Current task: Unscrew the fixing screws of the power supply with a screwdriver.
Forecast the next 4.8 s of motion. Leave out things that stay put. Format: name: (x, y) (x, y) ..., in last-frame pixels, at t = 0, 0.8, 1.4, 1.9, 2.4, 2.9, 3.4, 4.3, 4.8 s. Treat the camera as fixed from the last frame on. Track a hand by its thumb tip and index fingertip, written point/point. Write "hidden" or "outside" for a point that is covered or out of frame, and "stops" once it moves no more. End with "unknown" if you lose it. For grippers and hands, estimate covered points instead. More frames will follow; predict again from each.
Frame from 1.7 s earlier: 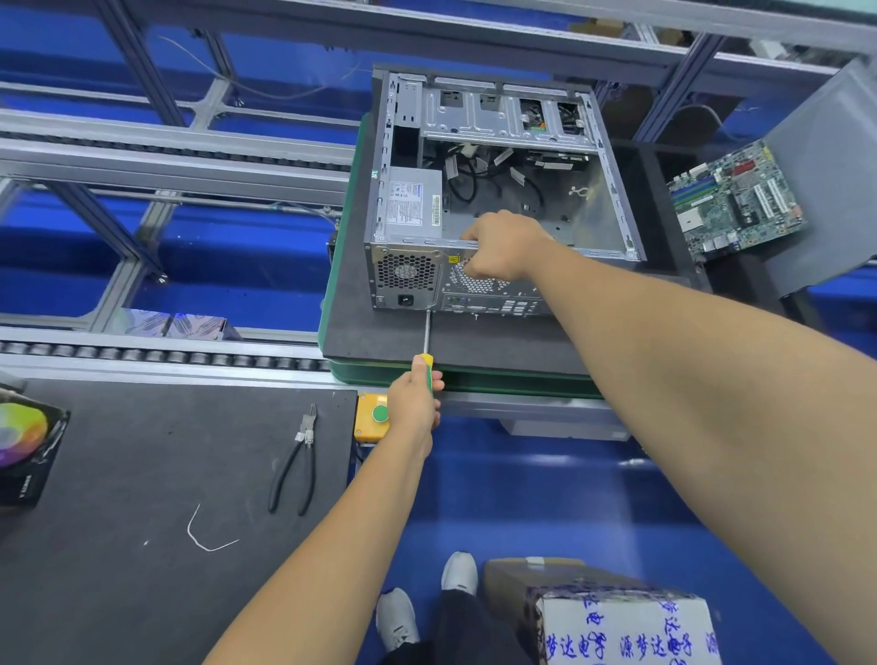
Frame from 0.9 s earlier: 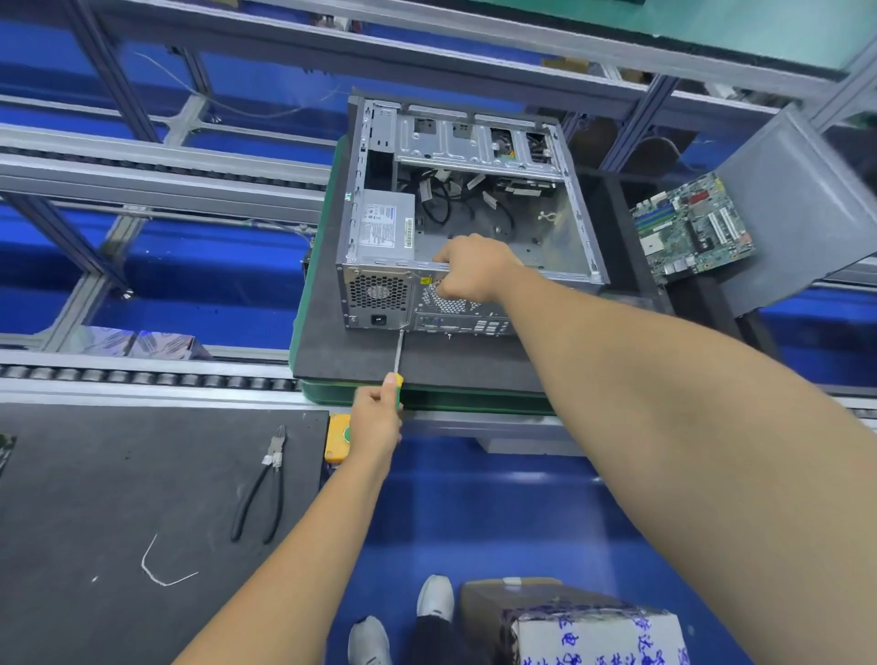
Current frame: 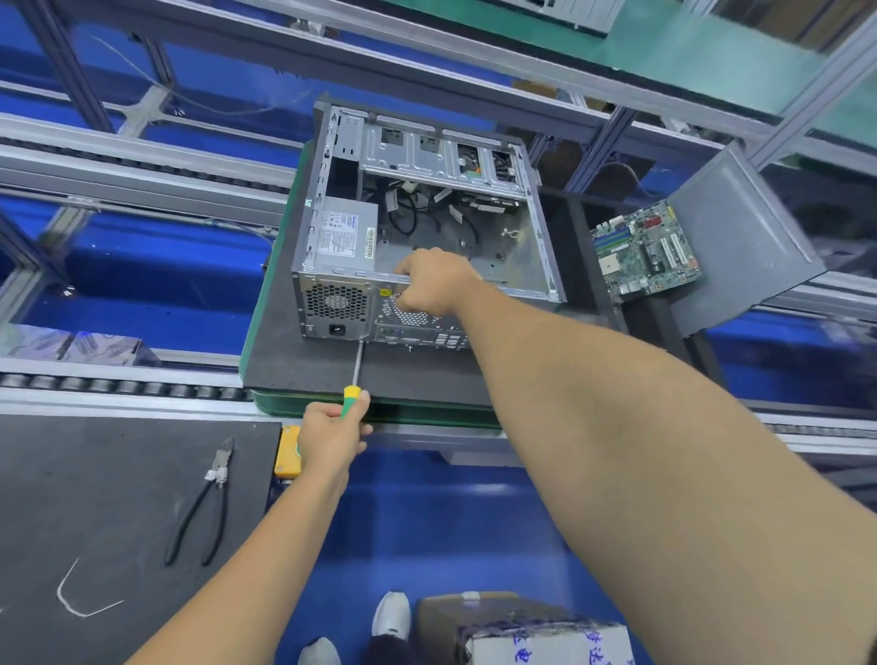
green and yellow screwdriver: (352, 394) (361, 396) (355, 394) (358, 392) (356, 390) (359, 400) (354, 402) (378, 408) (312, 404)
left hand: (363, 392)/(349, 412) (366, 386)/(364, 410) (352, 385)/(366, 406) (356, 382)/(365, 406) (358, 378)/(357, 391) (363, 372)/(360, 347) (357, 366)/(361, 349) (384, 372)/(390, 357) (316, 376)/(314, 374)
right hand: (410, 302)/(416, 289) (410, 303)/(412, 291) (411, 304)/(416, 282) (405, 301)/(393, 271) (409, 305)/(411, 293) (407, 304)/(401, 298) (403, 302)/(394, 272) (405, 306)/(399, 287) (403, 302)/(396, 273)

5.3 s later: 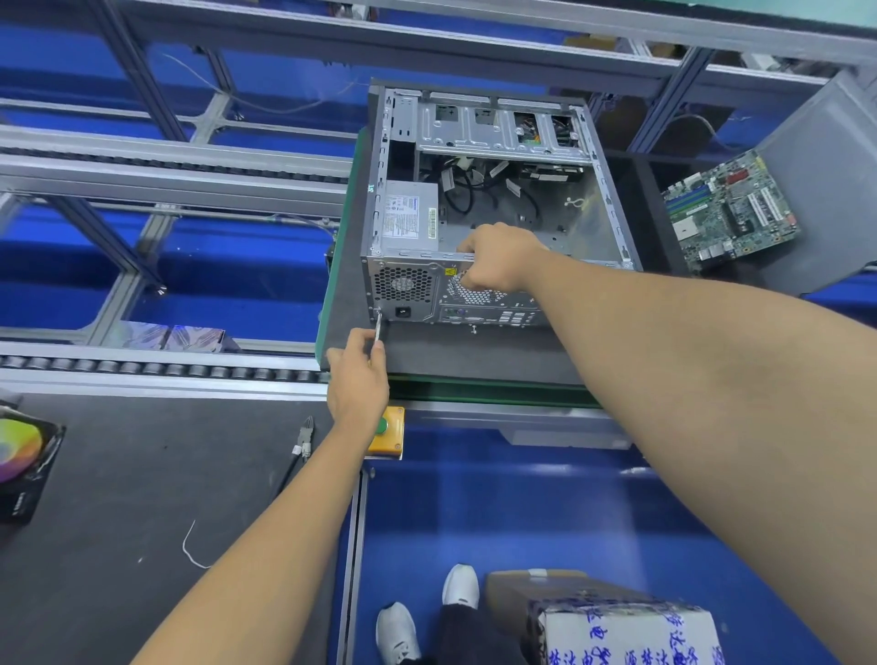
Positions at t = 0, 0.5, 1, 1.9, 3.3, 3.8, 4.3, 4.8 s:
left hand: (375, 340)/(374, 338) (372, 342)/(372, 339) (373, 340)/(374, 335) (392, 334)/(385, 346) (396, 344)/(378, 325) (391, 369)/(382, 351) (385, 371)/(360, 378) (369, 361)/(382, 378)
right hand: (469, 281)/(457, 262) (466, 279)/(456, 244) (471, 283)/(465, 276) (467, 280)/(458, 267) (467, 283)/(474, 277) (466, 284)/(474, 274) (468, 285)/(483, 280) (468, 287)/(485, 279)

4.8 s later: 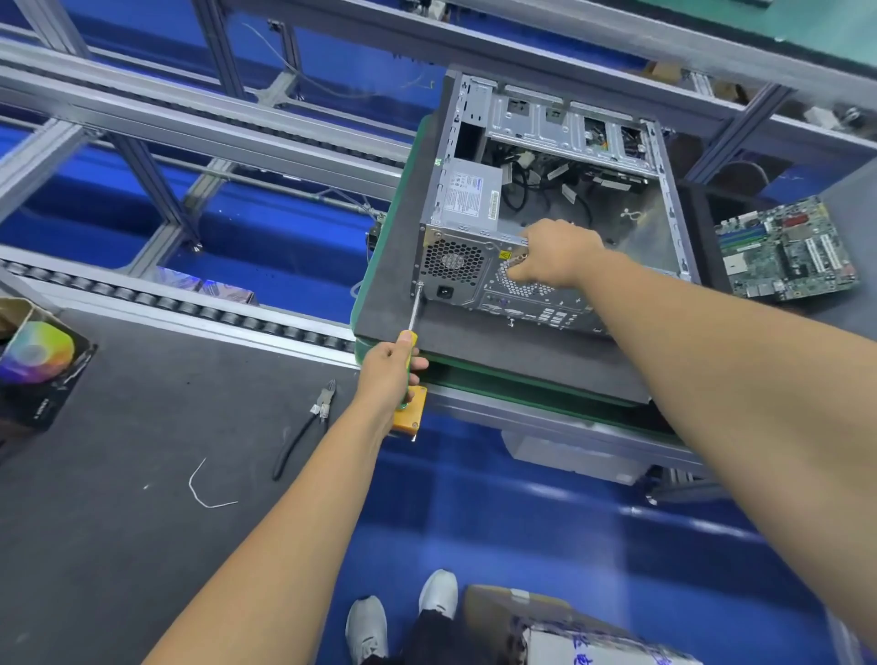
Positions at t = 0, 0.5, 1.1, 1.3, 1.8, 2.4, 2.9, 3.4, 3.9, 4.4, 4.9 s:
left hand: (406, 332)/(414, 352) (409, 334)/(409, 356) (413, 331)/(404, 352) (401, 327)/(422, 352) (424, 333)/(406, 355) (428, 327)/(410, 351) (407, 325)/(420, 355) (426, 331)/(419, 345) (418, 307)/(413, 313) (423, 291)/(425, 304) (420, 288)/(425, 303)
right hand: (518, 274)/(536, 269) (518, 278)/(535, 272) (519, 277)/(537, 274) (519, 277)/(537, 274) (522, 277)/(537, 275) (518, 276)/(540, 273) (517, 272)/(532, 269) (434, 356)/(459, 335) (402, 385)/(398, 390) (390, 369)/(367, 373) (386, 370)/(379, 376)

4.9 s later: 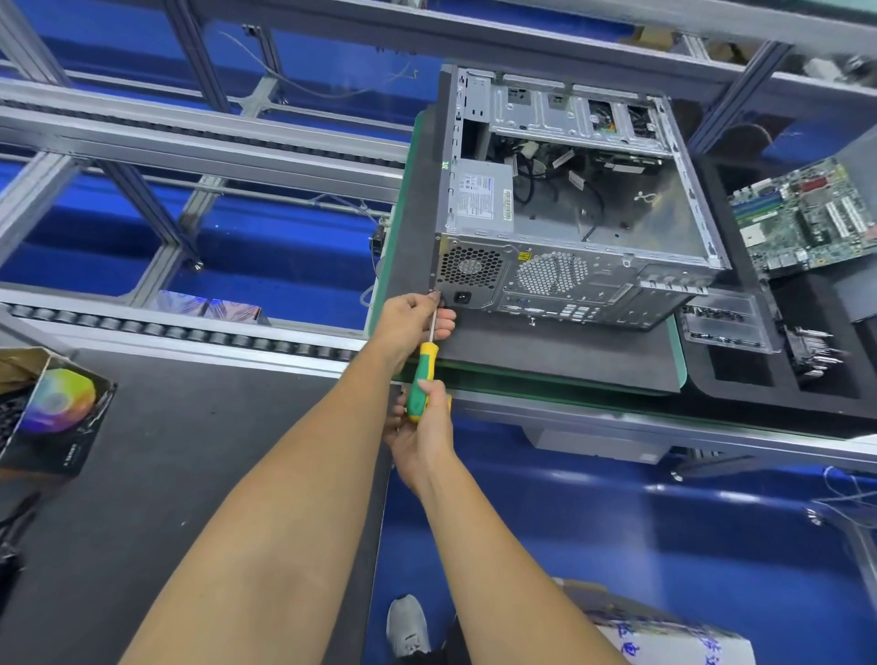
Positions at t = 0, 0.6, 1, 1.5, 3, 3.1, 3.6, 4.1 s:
green and yellow screwdriver: (428, 357) (429, 358) (427, 358) (425, 356) (432, 363) (438, 369) (499, 381) (525, 380)
left hand: (436, 295)/(442, 310) (439, 295)/(442, 311) (438, 295)/(441, 311) (437, 294)/(442, 309) (441, 301)/(442, 309) (443, 301)/(444, 309) (486, 316)/(479, 324) (521, 331)/(515, 318)
right hand: (412, 384)/(405, 391) (419, 385)/(408, 384) (407, 390)/(416, 387) (402, 384)/(410, 384) (415, 386)/(428, 394) (419, 394)/(434, 400) (481, 400)/(491, 408) (510, 399)/(515, 406)

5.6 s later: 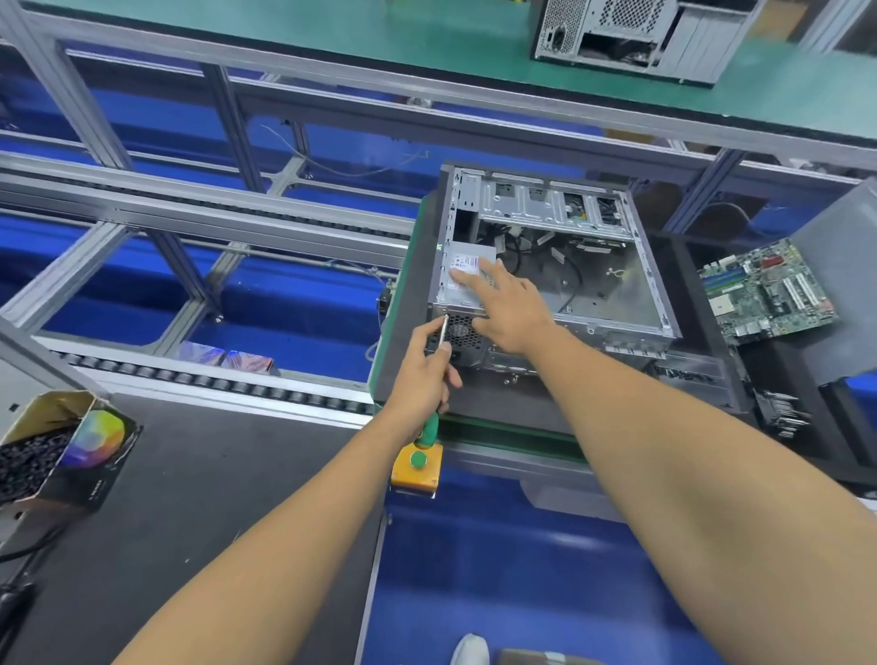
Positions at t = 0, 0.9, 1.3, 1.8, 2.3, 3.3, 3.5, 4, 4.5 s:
green and yellow screwdriver: (436, 380) (434, 376) (428, 375) (440, 376) (426, 349) (429, 374) stops
left hand: (444, 342)/(444, 319) (441, 339)/(445, 316) (440, 338)/(440, 323) (460, 379)/(436, 359) (441, 334)/(436, 303) (442, 358)/(430, 319) (445, 357)/(432, 319) (454, 350)/(449, 363) (449, 356)/(430, 377)

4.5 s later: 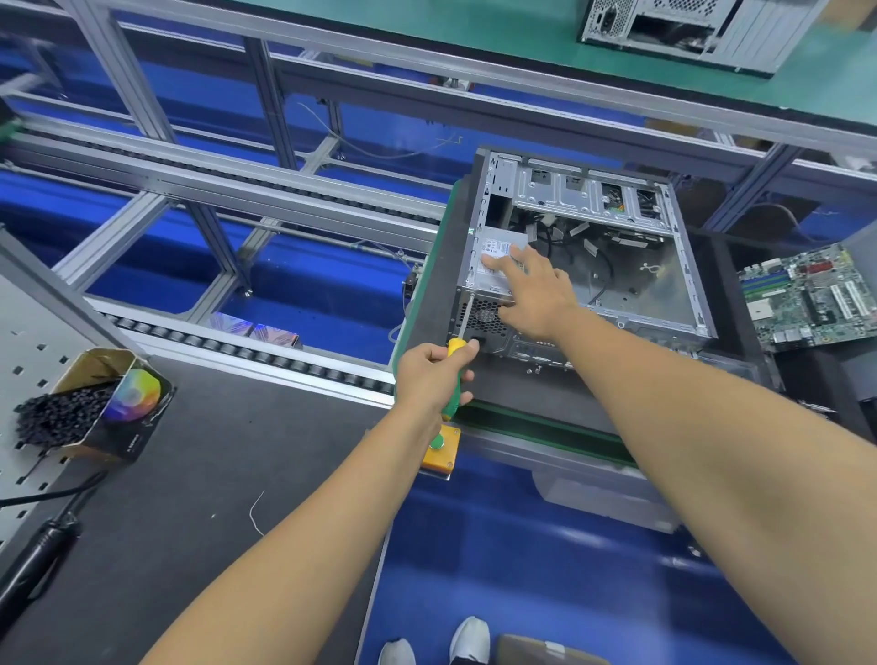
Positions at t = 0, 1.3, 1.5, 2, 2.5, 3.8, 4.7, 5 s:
left hand: (475, 339)/(455, 359) (482, 341)/(474, 361) (464, 334)/(489, 362) (490, 347)/(460, 360) (453, 335)/(483, 361) (474, 338)/(451, 362) (473, 332)/(488, 361) (479, 325)/(469, 356)

